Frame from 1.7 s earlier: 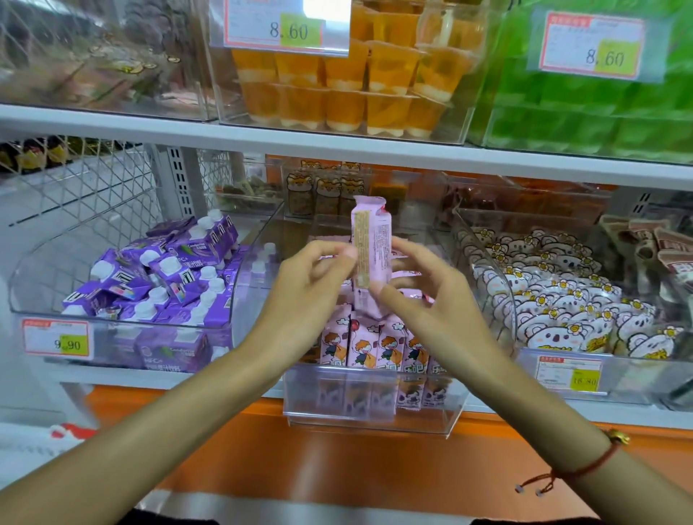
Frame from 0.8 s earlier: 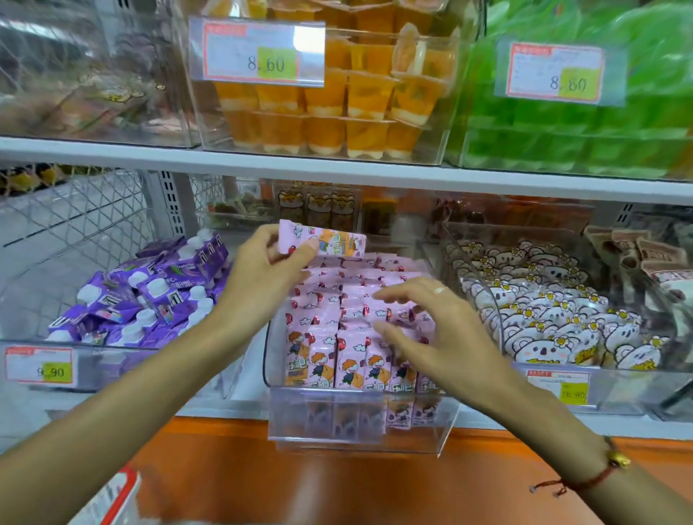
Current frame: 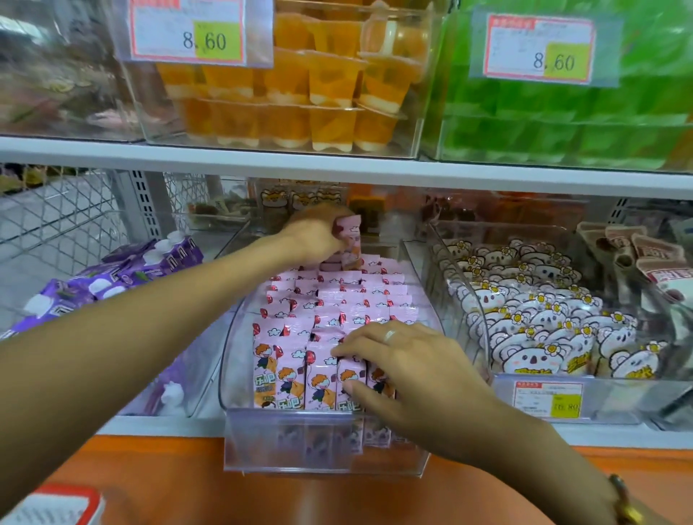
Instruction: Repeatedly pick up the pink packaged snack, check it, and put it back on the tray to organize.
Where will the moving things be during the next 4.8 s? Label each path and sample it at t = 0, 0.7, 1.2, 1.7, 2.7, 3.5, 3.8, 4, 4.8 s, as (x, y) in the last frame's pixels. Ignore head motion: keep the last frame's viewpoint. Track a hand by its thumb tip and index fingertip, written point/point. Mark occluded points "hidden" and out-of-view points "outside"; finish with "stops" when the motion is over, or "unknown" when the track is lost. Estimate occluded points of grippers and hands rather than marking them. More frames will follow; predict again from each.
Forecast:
pink cartoon snack packet: hidden hidden (339, 247) (294, 298) (339, 302) (332, 290) (321, 290) (327, 277) (315, 287)
left hand: (349, 239)/(347, 224) (356, 270)/(353, 266) (333, 211)/(331, 214) (274, 265)/(281, 256) (324, 321)/(332, 289) (340, 324)/(331, 281) (309, 309)/(312, 264) (317, 307)/(321, 261) (303, 283)/(321, 278)
right hand: (336, 380)/(323, 347) (342, 375)/(326, 349) (344, 369)/(328, 348) (309, 333)/(306, 284) (350, 290)/(344, 278) (329, 310)/(350, 279) (326, 317)/(336, 285) (336, 301)/(337, 278) (336, 299)/(331, 270)

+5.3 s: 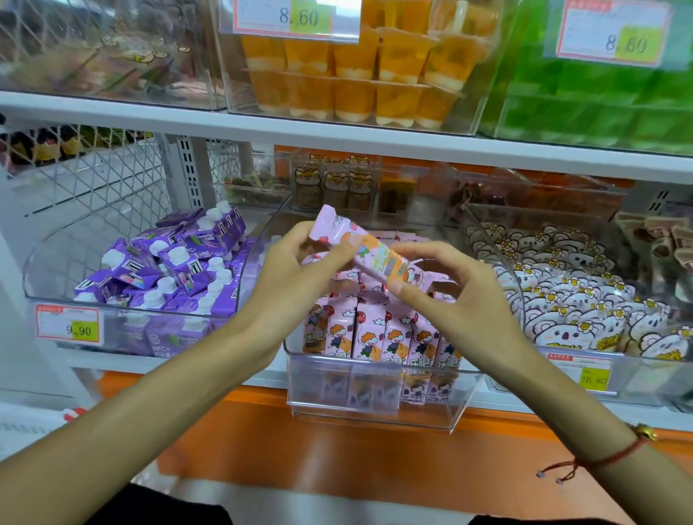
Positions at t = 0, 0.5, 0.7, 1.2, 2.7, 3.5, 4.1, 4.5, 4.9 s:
pink cartoon snack packet: (366, 250) (380, 215) (370, 233) (396, 238) hidden hidden hidden hidden hidden
pink cartoon snack packet: hidden hidden hidden hidden (361, 228) (377, 270) (371, 266) (381, 254) (393, 263)
left hand: (358, 239)/(355, 233) (382, 212)/(359, 192) (377, 232)/(361, 207) (398, 245)/(397, 219) (332, 179)/(343, 177) (366, 269)/(375, 246) (363, 262)/(371, 231) (380, 272)/(375, 237) (383, 278)/(399, 233)
right hand: (393, 281)/(391, 249) (368, 333)/(366, 295) (369, 333)/(365, 296) (372, 335)/(364, 295) (375, 331)/(368, 321) (362, 288)/(350, 271) (376, 279)/(370, 258) (369, 288)/(384, 257) (392, 276)/(405, 261)

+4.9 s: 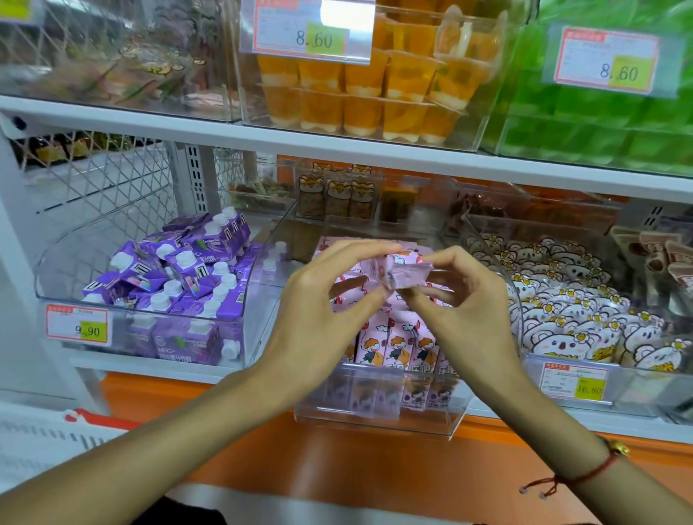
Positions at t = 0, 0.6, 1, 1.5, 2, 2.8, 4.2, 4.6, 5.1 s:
pink cartoon snack packet: (397, 272) (378, 283) (366, 256) (369, 253) (408, 249) (409, 237) hidden hidden hidden
pink cartoon snack packet: hidden hidden hidden hidden hidden hidden hidden (388, 242) (363, 275)
left hand: (388, 286)/(404, 243) (357, 255)/(354, 236) (363, 252)/(340, 215) (363, 253)/(354, 232) (399, 261)/(397, 213) (374, 259)/(369, 260) (397, 272)/(397, 266) (377, 212)/(381, 204) (338, 225)/(348, 223)
right hand: (396, 284)/(409, 270) (389, 291)/(377, 270) (386, 284)/(377, 264) (379, 298)/(386, 249) (412, 265)/(420, 208) (411, 236)/(424, 209) (381, 329)/(377, 296) (379, 330)/(376, 293) (384, 272)/(372, 255)

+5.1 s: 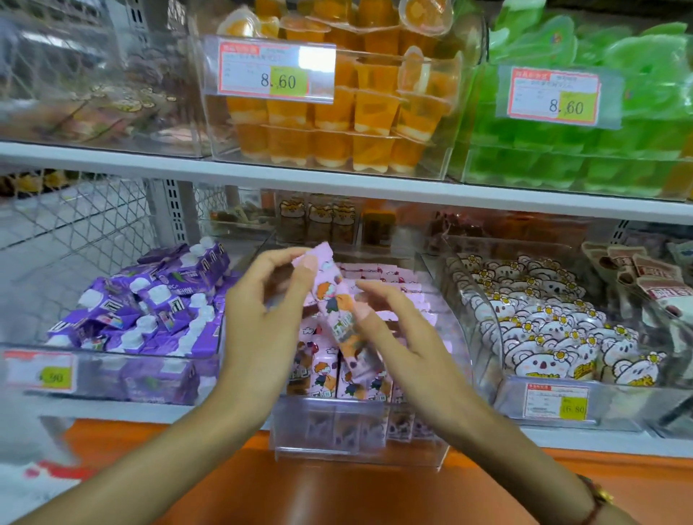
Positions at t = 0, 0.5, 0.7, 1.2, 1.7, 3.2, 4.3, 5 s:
pink cartoon snack packet: (338, 306) (365, 303) (369, 292) (376, 295) (369, 301) (352, 262) hidden hidden
left hand: (310, 257)/(320, 255) (379, 334)/(363, 294) (370, 311)/(364, 274) (382, 316)/(373, 268) (368, 322)/(372, 280) (341, 262)/(343, 249) (379, 302)/(375, 290) (367, 258)/(368, 256)
right hand: (358, 304)/(347, 284) (372, 295)/(350, 306) (383, 293)/(362, 285) (387, 302)/(383, 287) (377, 321)/(381, 276) (389, 297)/(396, 249) (383, 349)/(367, 321) (383, 355)/(367, 324)

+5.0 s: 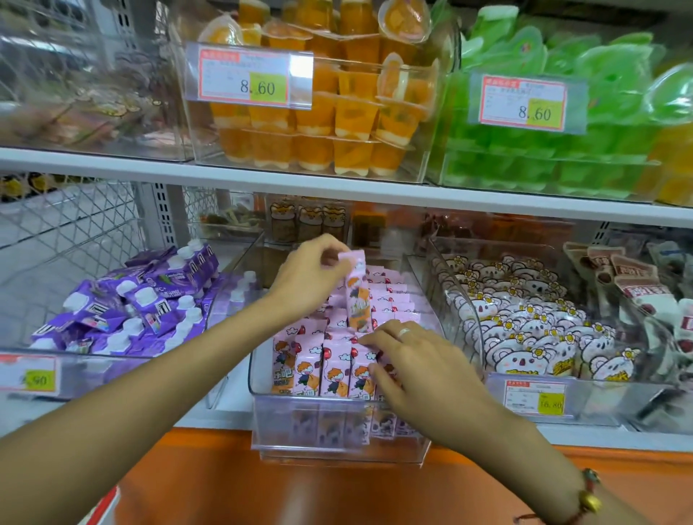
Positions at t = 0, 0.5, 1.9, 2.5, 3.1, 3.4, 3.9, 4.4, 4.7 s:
pink cartoon snack packet: (357, 292) (334, 300) (354, 313) (358, 290) (365, 298) (346, 280) (303, 278) (354, 286) (368, 299)
left hand: (350, 260)/(352, 257) (312, 264)/(319, 257) (354, 306)/(369, 317) (364, 318)/(363, 273) (364, 297)/(381, 287) (350, 273)/(356, 256) (301, 267)/(290, 288) (357, 273)/(358, 265) (375, 304)/(369, 300)
right hand: (364, 354)/(350, 324) (353, 302)/(350, 273) (360, 295)/(362, 283) (355, 308)/(369, 270) (364, 296)/(373, 260) (359, 298)/(358, 255) (329, 365)/(359, 334) (333, 379)/(349, 341) (337, 377)/(351, 338)

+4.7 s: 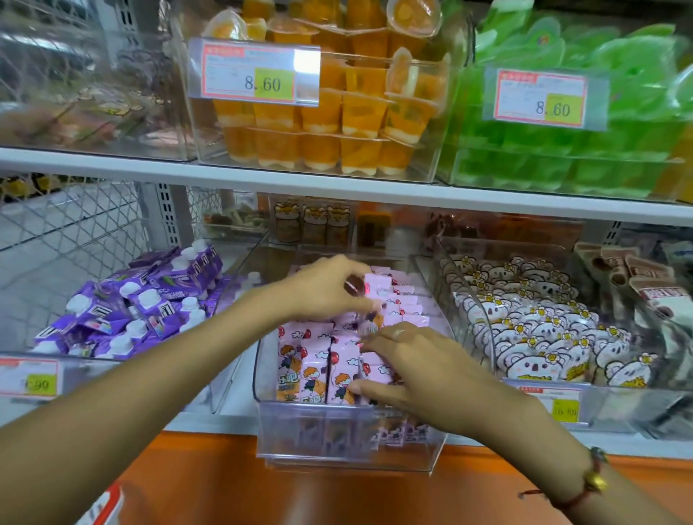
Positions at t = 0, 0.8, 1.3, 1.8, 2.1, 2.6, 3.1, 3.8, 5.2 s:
pink cartoon snack packet: hidden hidden (370, 312) (364, 298) (367, 302) (364, 316) (372, 320) (370, 300) (351, 344)
left hand: (383, 307)/(377, 303) (376, 343)/(370, 340) (369, 272)/(368, 275) (333, 264)/(341, 264) (367, 329)/(355, 292) (373, 336)/(362, 305) (373, 307)/(379, 319) (366, 318)/(371, 269) (370, 371)/(368, 314)
right hand: (344, 383)/(358, 342) (372, 369)/(364, 344) (374, 365)/(363, 335) (350, 303)/(343, 279) (360, 295)/(361, 293) (375, 294)/(369, 294) (380, 291)/(372, 304) (370, 302)/(378, 269) (360, 330)/(371, 339)

